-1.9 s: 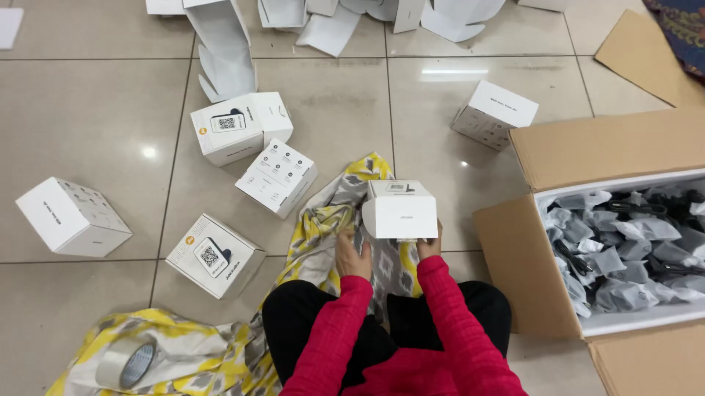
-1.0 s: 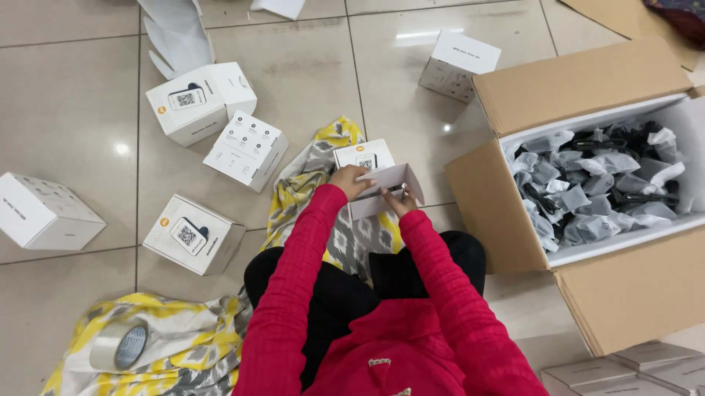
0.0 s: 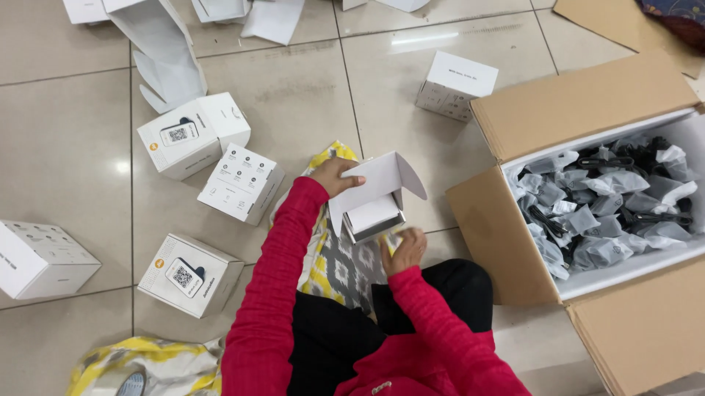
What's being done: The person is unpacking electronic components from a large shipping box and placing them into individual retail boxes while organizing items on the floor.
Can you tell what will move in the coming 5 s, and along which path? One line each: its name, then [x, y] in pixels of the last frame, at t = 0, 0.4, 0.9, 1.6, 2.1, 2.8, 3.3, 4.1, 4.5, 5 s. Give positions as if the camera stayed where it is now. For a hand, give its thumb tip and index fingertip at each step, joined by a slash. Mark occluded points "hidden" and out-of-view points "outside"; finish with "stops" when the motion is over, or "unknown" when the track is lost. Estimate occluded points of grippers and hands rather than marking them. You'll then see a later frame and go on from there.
white JioVoiceBox retail box: [369, 207] [383, 203] [372, 194] [374, 190] [369, 189] [386, 193] [386, 193] [365, 199] [357, 202] [353, 209]
plastic-wrapped charger with black cable: hidden hidden hidden hidden hidden hidden [543, 192] [331, 185] [369, 211] [357, 213]
left hand: [364, 181]/[359, 170] [381, 187]/[379, 169] [370, 195]/[370, 178] [373, 216]/[375, 208] [370, 228]/[367, 211] [527, 210]/[528, 205] [558, 191]/[548, 178] [334, 185]/[321, 176] [371, 205]/[367, 199] [363, 218]/[349, 222]
right hand: [381, 238]/[401, 230] [377, 203]/[375, 188] [370, 217]/[375, 188] [398, 209]/[412, 186] [381, 238]/[399, 205] [523, 227]/[526, 216] [547, 220]/[555, 217] [371, 181]/[379, 158] [367, 233]/[386, 204] [379, 219]/[376, 210]

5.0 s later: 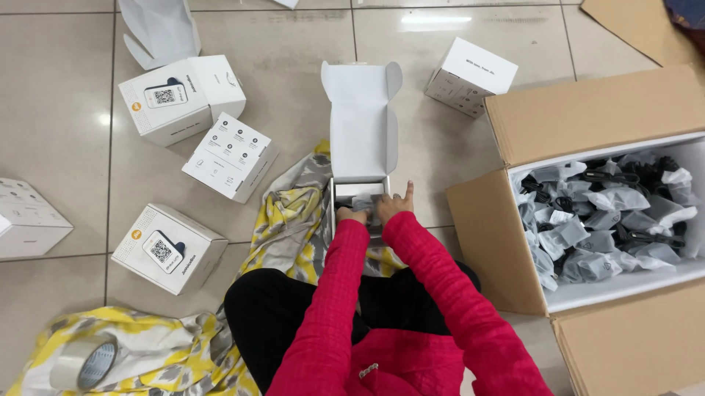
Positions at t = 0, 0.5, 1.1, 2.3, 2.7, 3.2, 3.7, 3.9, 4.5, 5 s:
white JioVoiceBox retail box: [360, 202] [360, 201] [360, 194] [358, 193] [359, 192] [358, 192] [357, 192] [357, 183] [358, 182] [357, 173]
left hand: [368, 210]/[352, 212] [361, 203]/[359, 205] [363, 192]/[352, 192] [341, 198]/[322, 181] [341, 198]/[322, 178] [340, 185]/[326, 178] [337, 172]/[317, 168] [356, 200]/[328, 160] [336, 185]/[333, 162] [338, 124]/[298, 109]
right hand: [386, 218]/[384, 207] [371, 217]/[376, 182] [383, 203]/[384, 192] [384, 184]/[388, 178] [384, 177]/[381, 165] [381, 175]/[393, 160] [380, 171]/[394, 162] [364, 197]/[375, 154] [381, 193]/[380, 167] [380, 151]/[416, 125]

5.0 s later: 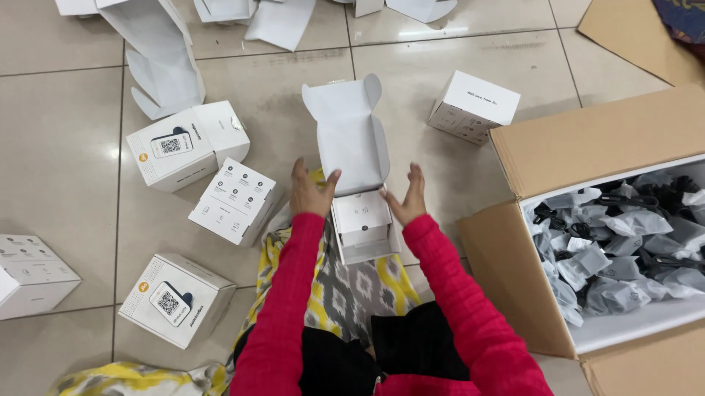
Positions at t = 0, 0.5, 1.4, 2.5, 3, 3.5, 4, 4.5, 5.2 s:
white JioVoiceBox retail box: [362, 218] [368, 242] [363, 224] [368, 210] [370, 196] [369, 194] [364, 197] [560, 277] outside
left hand: [339, 171]/[299, 161] [341, 261]/[336, 249] [361, 239]/[337, 223] [348, 226]/[340, 217] [346, 174]/[338, 166] [342, 186]/[335, 176] [348, 199]/[310, 187] [537, 336]/[512, 272] outside
right hand: [382, 191]/[415, 163] [393, 244]/[389, 231] [367, 239]/[393, 206] [397, 226]/[396, 225] [400, 163]/[394, 163] [390, 177]/[390, 158] [388, 195]/[395, 184] [565, 336]/[592, 312] outside

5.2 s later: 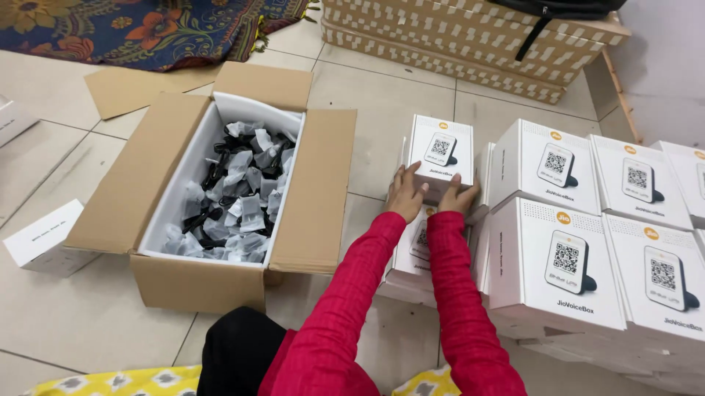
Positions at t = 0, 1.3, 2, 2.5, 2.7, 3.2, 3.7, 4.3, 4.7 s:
white JioVoiceBox retail box: [442, 156] [434, 167] [443, 169] [430, 171] [426, 171] [430, 173] [440, 165] stops
left hand: [425, 186]/[416, 162] [355, 231]/[366, 231] [397, 195]/[395, 190] [369, 194]/[372, 198] [388, 188]/[393, 192] [392, 197]/[396, 203] [408, 177]/[400, 164] [391, 178]/[391, 179] [394, 196]/[388, 186]
right hand: [458, 172]/[476, 174] [408, 195]/[430, 181] [416, 194]/[447, 191] [423, 192]/[440, 187] [432, 192]/[443, 188] [437, 196]/[450, 191] [427, 191]/[474, 187] [412, 301]/[406, 297] [445, 326]/[442, 320]

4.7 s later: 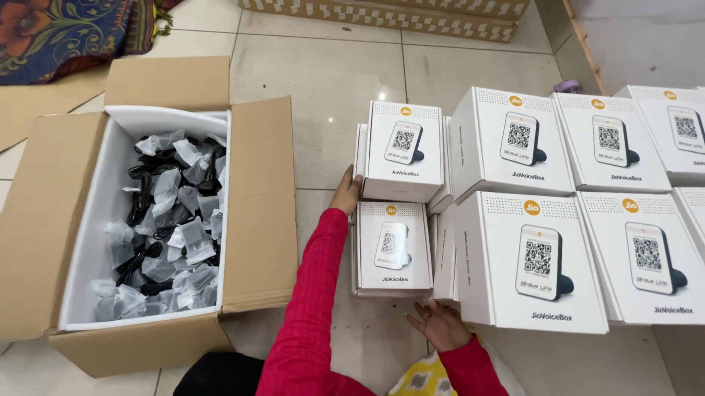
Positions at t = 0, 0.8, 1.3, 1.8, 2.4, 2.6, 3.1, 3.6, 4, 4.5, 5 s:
left hand: [358, 174]/[350, 164] [351, 171]/[350, 171] [126, 324]/[140, 302] outside outside outside outside outside outside outside outside
right hand: [432, 298]/[427, 292] [431, 292]/[429, 287] [205, 312]/[196, 310] outside/[178, 371] [107, 361]/[124, 355] [73, 372]/[95, 362] [75, 387]/[132, 384] outside [80, 394]/outside [103, 394]/outside [96, 388]/outside

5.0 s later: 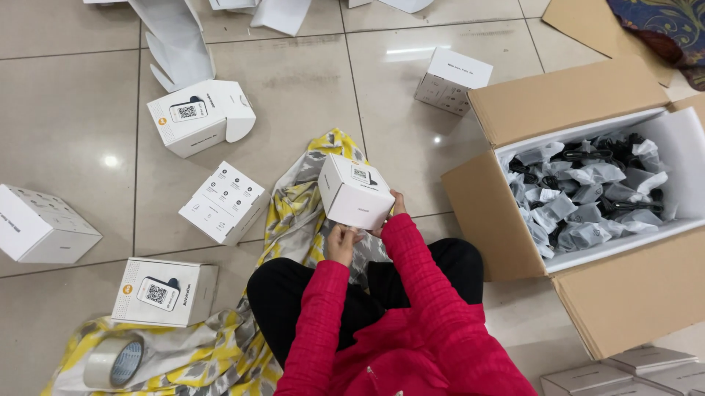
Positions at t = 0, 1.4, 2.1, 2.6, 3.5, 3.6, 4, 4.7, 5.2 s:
left hand: [354, 227]/[353, 234] [358, 206]/[371, 208] [361, 209]/[380, 212] [348, 166]/[332, 151] [370, 222]/[367, 197] [370, 222]/[364, 195] [365, 234]/[366, 192] [358, 214]/[364, 175] [367, 234]/[368, 224]
right hand: [395, 189]/[376, 202] [393, 218]/[398, 207] [376, 214]/[388, 207] [371, 230]/[395, 203] [369, 240]/[406, 202] [369, 239]/[406, 204] [370, 240]/[413, 202] [372, 238]/[408, 205] [374, 241]/[374, 211]

